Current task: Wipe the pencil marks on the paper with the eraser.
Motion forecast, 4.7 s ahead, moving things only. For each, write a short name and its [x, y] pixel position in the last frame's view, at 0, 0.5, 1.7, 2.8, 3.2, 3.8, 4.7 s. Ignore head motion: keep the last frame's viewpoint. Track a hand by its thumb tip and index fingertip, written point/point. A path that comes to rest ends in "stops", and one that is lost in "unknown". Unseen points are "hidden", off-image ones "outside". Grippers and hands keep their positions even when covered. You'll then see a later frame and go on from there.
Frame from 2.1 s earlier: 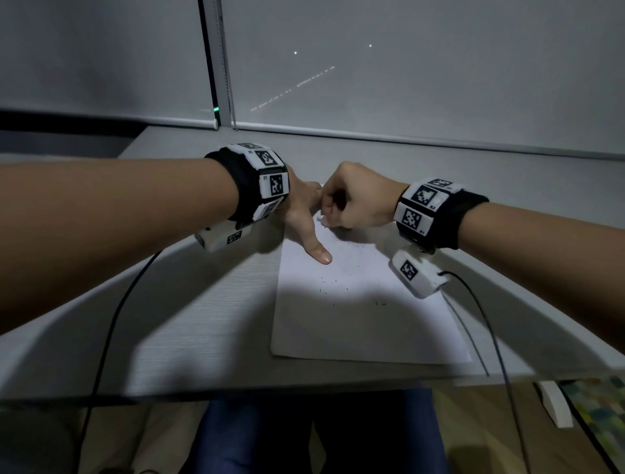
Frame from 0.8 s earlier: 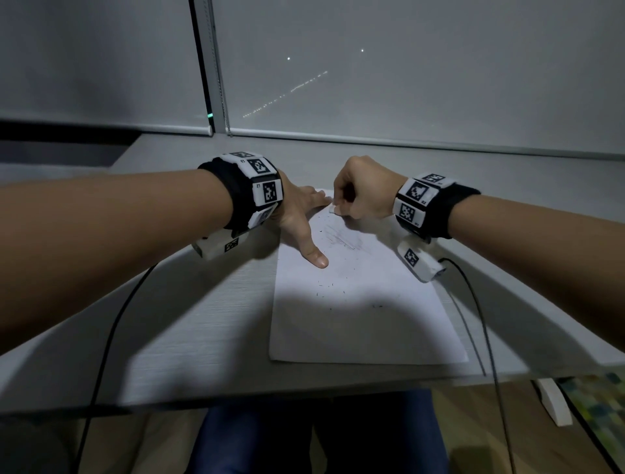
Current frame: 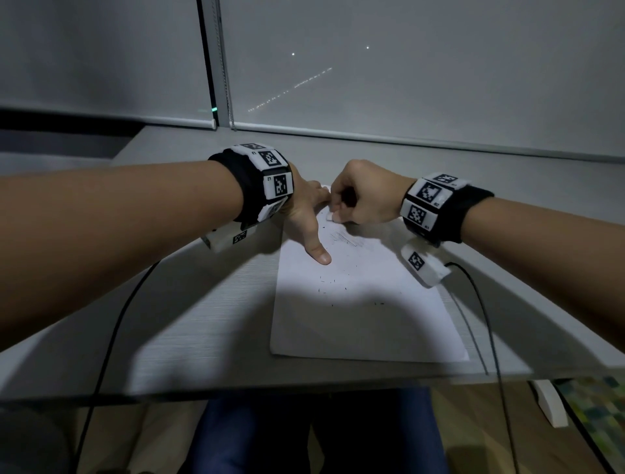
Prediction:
white sheet of paper: [356, 279] [356, 279] [338, 261] [337, 260] [337, 260] [336, 248] [335, 248]
small white eraser with dark sleeve: [332, 216] [331, 209] [343, 212] [348, 215] [352, 214] [370, 221] [356, 219]
left hand: [334, 263]/[330, 200] [329, 255]/[327, 194] [355, 253]/[316, 218] [352, 251]/[319, 216] [353, 254]/[319, 220] [343, 236]/[348, 210] [361, 261]/[328, 224]
right hand: [338, 215]/[340, 218] [338, 207]/[340, 210] [347, 211]/[351, 212] [352, 215]/[358, 215] [356, 215]/[363, 215] [371, 221]/[381, 223] [357, 217]/[365, 220]

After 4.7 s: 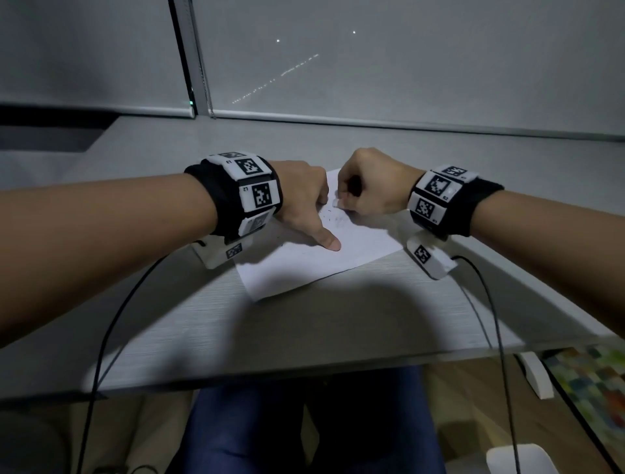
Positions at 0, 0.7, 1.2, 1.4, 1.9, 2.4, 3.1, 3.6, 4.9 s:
white sheet of paper: [317, 235] [317, 235] [317, 235] [317, 235] [317, 235] [317, 235] [317, 235] [337, 220] [338, 218]
small white eraser with dark sleeve: [339, 203] [334, 226] [349, 210] [343, 223] [329, 221] [328, 212] [349, 195] [378, 203] [354, 207]
left hand: [344, 245]/[311, 210] [342, 245]/[309, 215] [347, 246]/[311, 212] [347, 246]/[312, 214] [343, 248]/[312, 217] [340, 248]/[316, 212] [340, 249]/[298, 218] [359, 242]/[315, 205] [356, 246]/[311, 215]
right hand: [340, 202]/[348, 204] [339, 223]/[345, 224] [348, 211]/[359, 210] [343, 221]/[355, 222] [334, 217]/[341, 220] [332, 206]/[338, 210] [350, 194]/[359, 195] [381, 197]/[387, 199] [356, 207]/[366, 208]

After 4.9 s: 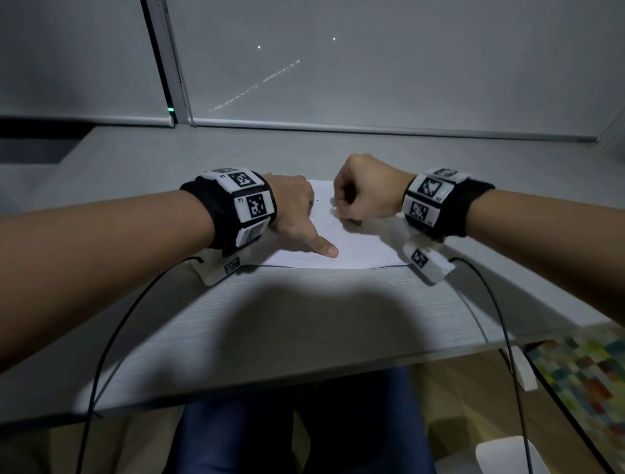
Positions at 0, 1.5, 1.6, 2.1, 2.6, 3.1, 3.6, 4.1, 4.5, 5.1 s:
white sheet of paper: [320, 224] [320, 224] [320, 224] [320, 224] [320, 224] [320, 224] [302, 230] [296, 224] [306, 221] [301, 220]
small white eraser with dark sleeve: [337, 212] [354, 217] [339, 224] [333, 215] [348, 205] [348, 203] [367, 215] [346, 220] [345, 211] [338, 239]
left hand: [339, 251]/[295, 222] [344, 252]/[297, 222] [345, 251]/[297, 225] [347, 250]/[299, 220] [346, 252]/[297, 224] [344, 250]/[299, 222] [286, 212]/[274, 214] [321, 234]/[321, 208] [342, 277]/[344, 211] [340, 277]/[336, 220]
right hand: [339, 212]/[349, 214] [356, 218]/[368, 219] [342, 226]/[355, 226] [335, 217]/[349, 218] [353, 206]/[364, 207] [351, 205]/[361, 206] [367, 213]/[374, 215] [344, 219]/[355, 218] [346, 212]/[354, 214] [337, 238]/[347, 235]

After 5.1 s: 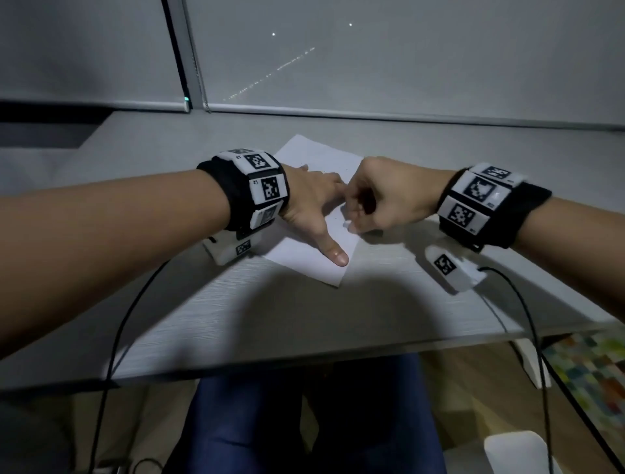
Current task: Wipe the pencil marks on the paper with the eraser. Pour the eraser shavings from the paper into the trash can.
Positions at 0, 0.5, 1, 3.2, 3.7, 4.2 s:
white sheet of paper: [314, 205] [314, 206] [315, 211] hidden hidden outside
small white eraser with dark sleeve: [351, 226] [364, 174] [414, 165] hidden hidden [483, 221]
left hand: [352, 262]/[349, 207] [318, 267]/[355, 196] [287, 247]/[277, 185] unknown
right hand: [350, 225]/[360, 222] [363, 174]/[371, 175] [410, 168]/[415, 166] unknown

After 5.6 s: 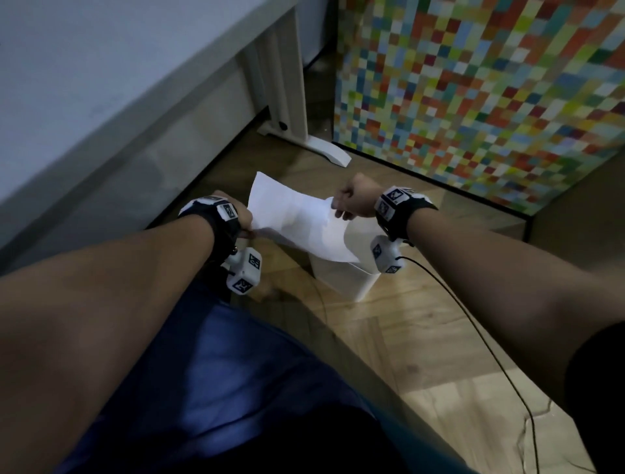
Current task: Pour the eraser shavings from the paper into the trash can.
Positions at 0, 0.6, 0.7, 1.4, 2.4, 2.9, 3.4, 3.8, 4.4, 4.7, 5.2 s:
white sheet of paper: [303, 221] [305, 214] [303, 213] [302, 216] [291, 214] [299, 215] [296, 216] [301, 214] [291, 217] [291, 210] [303, 219]
left hand: [247, 227]/[240, 222] [256, 236]/[247, 233] [256, 235]/[247, 233] [258, 239]/[243, 235] [246, 228]/[231, 226] [250, 224]/[239, 221] [252, 228]/[239, 224] [260, 228]/[247, 223] [245, 223]/[235, 221] [231, 217]/[226, 218] [239, 224]/[236, 222]
right hand: [340, 202]/[342, 209] [319, 234]/[322, 250] [330, 230]/[334, 243] [280, 211]/[274, 227] [326, 225]/[335, 242] [336, 231]/[350, 260] [314, 234]/[317, 239] [282, 214]/[279, 220] [299, 230]/[298, 239] [344, 219]/[352, 235] [361, 236]/[367, 240]

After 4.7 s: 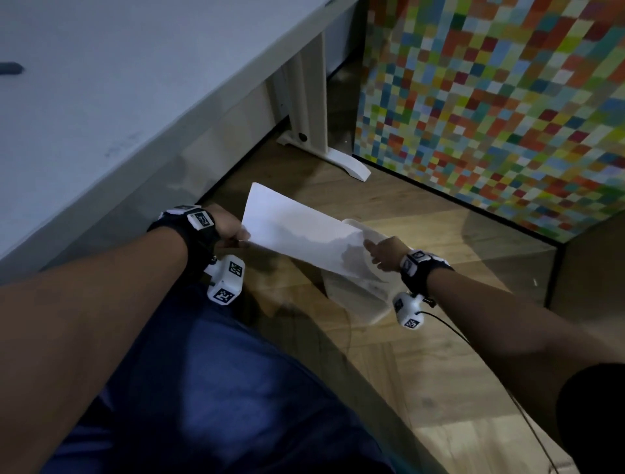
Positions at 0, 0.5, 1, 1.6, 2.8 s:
white sheet of paper: [308, 235] [320, 245] [381, 166] outside outside
left hand: [246, 240]/[241, 239] [254, 250]/[251, 248] [293, 165]/[287, 158] outside outside
right hand: [362, 243]/[369, 259] [379, 262]/[386, 267] [437, 196]/[442, 201] outside/[86, 8] outside

